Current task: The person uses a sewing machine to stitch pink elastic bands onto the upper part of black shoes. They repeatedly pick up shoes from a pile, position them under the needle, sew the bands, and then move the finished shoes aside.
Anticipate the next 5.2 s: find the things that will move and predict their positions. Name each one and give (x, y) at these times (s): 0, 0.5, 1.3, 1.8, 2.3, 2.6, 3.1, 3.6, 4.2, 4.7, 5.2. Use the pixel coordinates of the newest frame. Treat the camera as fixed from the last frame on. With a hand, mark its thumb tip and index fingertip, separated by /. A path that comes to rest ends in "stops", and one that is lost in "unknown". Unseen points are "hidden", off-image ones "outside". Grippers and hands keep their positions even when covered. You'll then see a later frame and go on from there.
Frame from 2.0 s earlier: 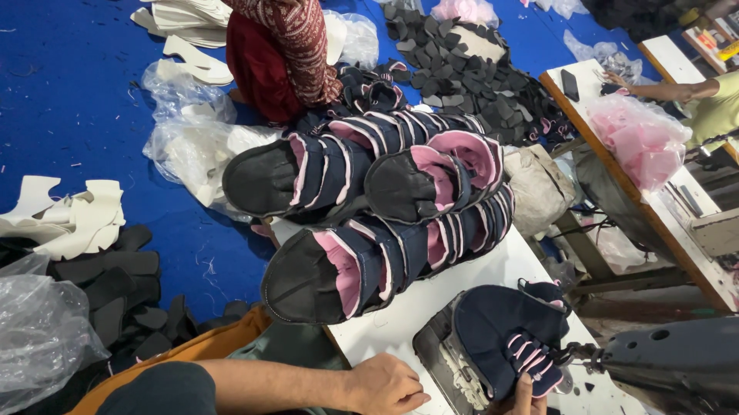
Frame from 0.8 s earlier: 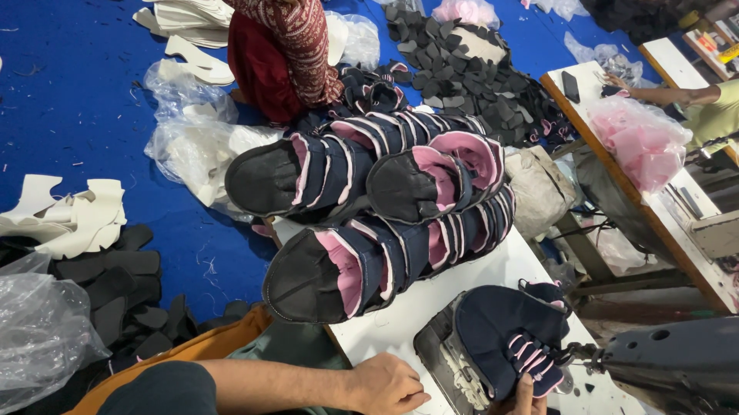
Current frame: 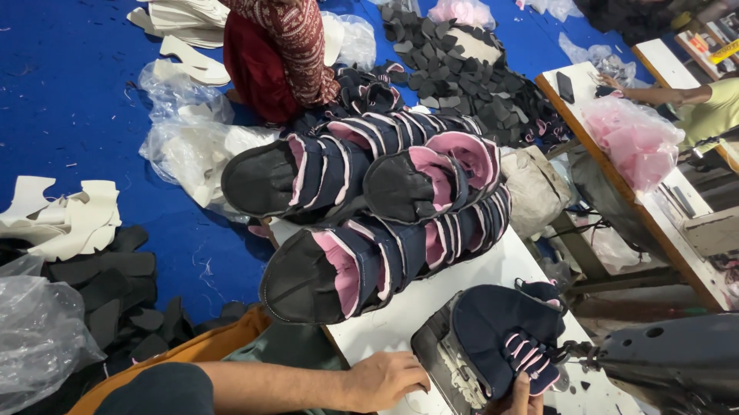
navy shoe upper with pink elastic bands: (505, 338) (505, 338) (503, 337) (493, 332) (481, 326) (473, 322) (471, 311) (490, 315) (492, 309) (486, 309) (485, 311)
small black and pink label: hidden (415, 394) (417, 395) (410, 395) (402, 394) (398, 393) (455, 375) (522, 353) (519, 350) (520, 346) (516, 341)
left hand: (419, 391)/(423, 387) (419, 402)/(415, 392) (418, 407)/(415, 397) (408, 381)/(406, 376) (405, 393)/(406, 389) (397, 398)/(397, 391) (475, 378)/(485, 372) (525, 353)/(518, 342) (519, 345)/(513, 338) (522, 341)/(520, 335) (516, 333)/(525, 304)

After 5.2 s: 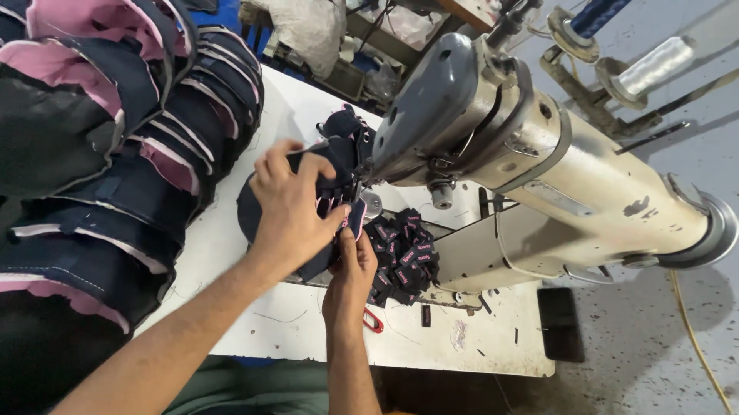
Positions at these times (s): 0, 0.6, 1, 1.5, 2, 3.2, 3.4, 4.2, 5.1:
navy shoe upper with pink elastic bands: (307, 207) (323, 203) (326, 199) (335, 193) (333, 194) (332, 183) (333, 181) (332, 176) (321, 197)
red thread snips: (371, 319) (371, 319) (371, 319) (371, 319) (371, 319) (371, 319) (371, 319) (371, 319) (356, 340)
metal reverse-stitch lever: (587, 274) (587, 274) (587, 274) (587, 274) (587, 274) (587, 274) (587, 274) (557, 285) (594, 291)
left hand: (344, 210)/(328, 177) (341, 211)/(328, 162) (340, 209)/(330, 157) (343, 209)/(331, 154) (343, 209)/(331, 153) (341, 198)/(326, 144) (342, 196)/(326, 144) (342, 185)/(327, 136) (434, 133)/(449, 119)
right hand: (348, 230)/(338, 221) (351, 228)/(342, 215) (353, 228)/(343, 216) (449, 252)/(463, 234) (505, 253)/(549, 255) (357, 216)/(350, 243) (357, 213)/(348, 241) (511, 266)/(555, 272) (345, 332)/(348, 329)

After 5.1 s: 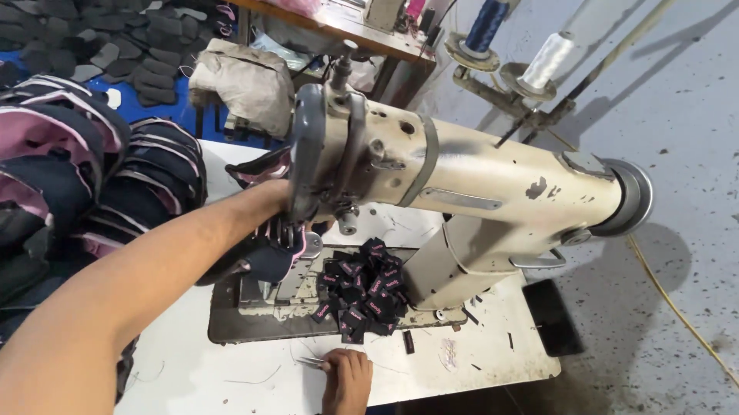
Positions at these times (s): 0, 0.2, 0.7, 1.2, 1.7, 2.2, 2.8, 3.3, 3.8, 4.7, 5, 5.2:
navy shoe upper with pink elastic bands: (263, 236) (263, 236) (263, 236) (263, 236) (263, 236) (249, 235) (256, 232) (250, 279) (316, 277) (324, 267) (324, 277) (320, 274)
navy shoe upper with pink lining: hidden (366, 231) (366, 156) (367, 83) (279, 146) (279, 164) stops
red thread snips: (323, 364) (342, 344) (324, 344) (306, 343) (287, 342) (301, 334) stops
sewing machine handwheel: (627, 198) (627, 198) (627, 198) (627, 198) (627, 198) (639, 204) (662, 205) (640, 195) (614, 184) (627, 195) stops
left hand: (342, 158)/(356, 142) (344, 156)/(359, 142) (320, 137)/(325, 139) (309, 100)/(302, 103) (254, 165)/(242, 141) (246, 274)/(239, 239) (241, 237)/(237, 207) (279, 247)/(295, 236) (281, 244)/(273, 242) (286, 249)/(275, 242) (289, 254)/(283, 252) (287, 257)/(282, 257)
right hand: (326, 362)/(327, 358) (343, 340)/(334, 345) (313, 229)/(307, 238) (322, 226)/(316, 231) (297, 347)/(300, 322) (659, 156)/(650, 158) (674, 230)/(650, 217) unknown

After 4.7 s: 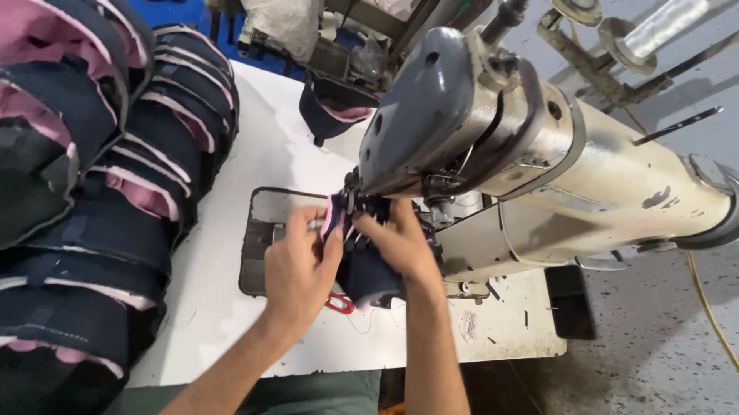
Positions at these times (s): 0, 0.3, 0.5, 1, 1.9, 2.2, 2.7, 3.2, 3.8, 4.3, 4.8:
navy shoe upper with pink elastic bands: (369, 248) (367, 258) (366, 255) (368, 253) (382, 249) (384, 250) (373, 250) (364, 241) stops
metal reverse-stitch lever: (600, 262) (600, 262) (600, 262) (600, 262) (600, 262) (576, 280) (613, 286) stops
left hand: (338, 227)/(322, 215) (337, 232)/(328, 227) (336, 237)/(328, 234) (344, 236)/(329, 223) (343, 233)/(326, 223) (342, 233)/(326, 223) (340, 234)/(325, 224) (336, 223)/(324, 219) (344, 237)/(328, 221) (346, 242)/(322, 215) (334, 233)/(322, 211)
right hand: (359, 212)/(366, 185) (356, 227)/(363, 195) (357, 228)/(375, 182) (357, 222)/(379, 175) (613, 275)/(625, 258) (538, 276)/(594, 266) (353, 224)/(384, 183) (356, 212)/(384, 187) (358, 208)/(375, 182) (358, 216)/(368, 193) (354, 252)/(356, 225)

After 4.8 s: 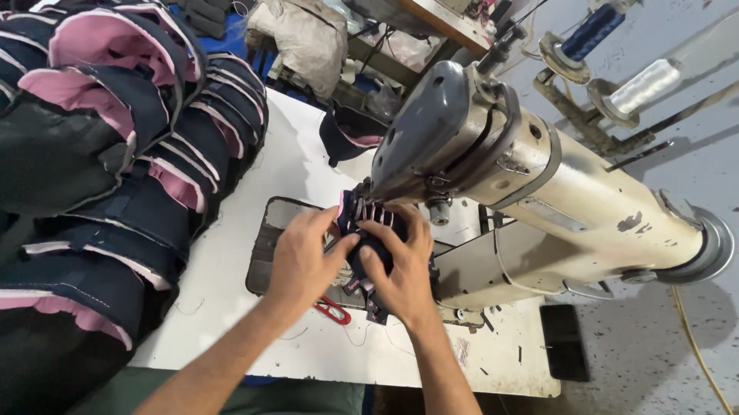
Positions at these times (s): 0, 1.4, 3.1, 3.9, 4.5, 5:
navy shoe upper with pink elastic bands: (372, 236) (382, 228) (321, 172) stops
navy shoe upper with pink elastic bands: (75, 138) (75, 138) (75, 138) (278, 292) (291, 294) (272, 288)
red thread snips: (330, 309) (330, 309) (330, 309) (330, 309) (326, 301) (323, 296)
left hand: (349, 230)/(340, 211) (346, 194)/(344, 198) (262, 171)/(221, 129) (256, 267)/(278, 260) (284, 280)/(259, 258) (273, 254)/(246, 242)
right hand: (366, 248)/(369, 225) (488, 262)/(503, 239) (680, 271)/(684, 256) (379, 324)/(390, 295) (296, 318)/(312, 298) (306, 295)/(314, 280)

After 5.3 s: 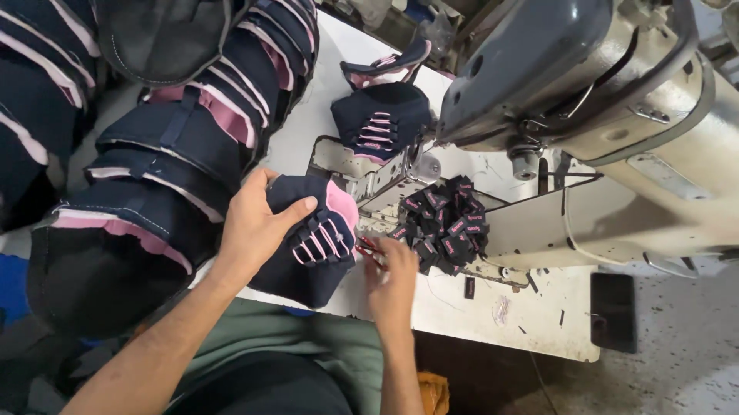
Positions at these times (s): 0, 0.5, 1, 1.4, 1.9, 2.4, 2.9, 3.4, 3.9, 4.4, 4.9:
navy shoe upper with pink elastic bands: (307, 239) (309, 239) (305, 239) (306, 241) (304, 235) (302, 234) (304, 233) (305, 231) (317, 243) (327, 246) (313, 250)
red thread snips: (367, 248) (396, 265) (370, 265) (365, 272) (358, 271) (351, 273) (376, 266) (346, 253) (391, 270) (382, 269) (385, 258)
left hand: (311, 201)/(286, 189) (309, 203)/(286, 190) (323, 256)/(328, 218) (312, 253)/(324, 243) (326, 256)/(327, 235) (326, 245)/(316, 243) (319, 239)/(316, 238) (322, 248)/(320, 245) (316, 298)/(294, 294) (332, 243)/(310, 214) (315, 228)/(294, 214)
right hand: (372, 254)/(378, 238) (387, 262)/(388, 250) (328, 267)/(346, 247) (325, 269)/(344, 251) (323, 268)/(344, 252) (316, 268)/(338, 253) (368, 267)/(373, 255) (343, 256)/(359, 257) (388, 267)/(392, 271) (344, 273)/(361, 252) (377, 269)/(387, 251)

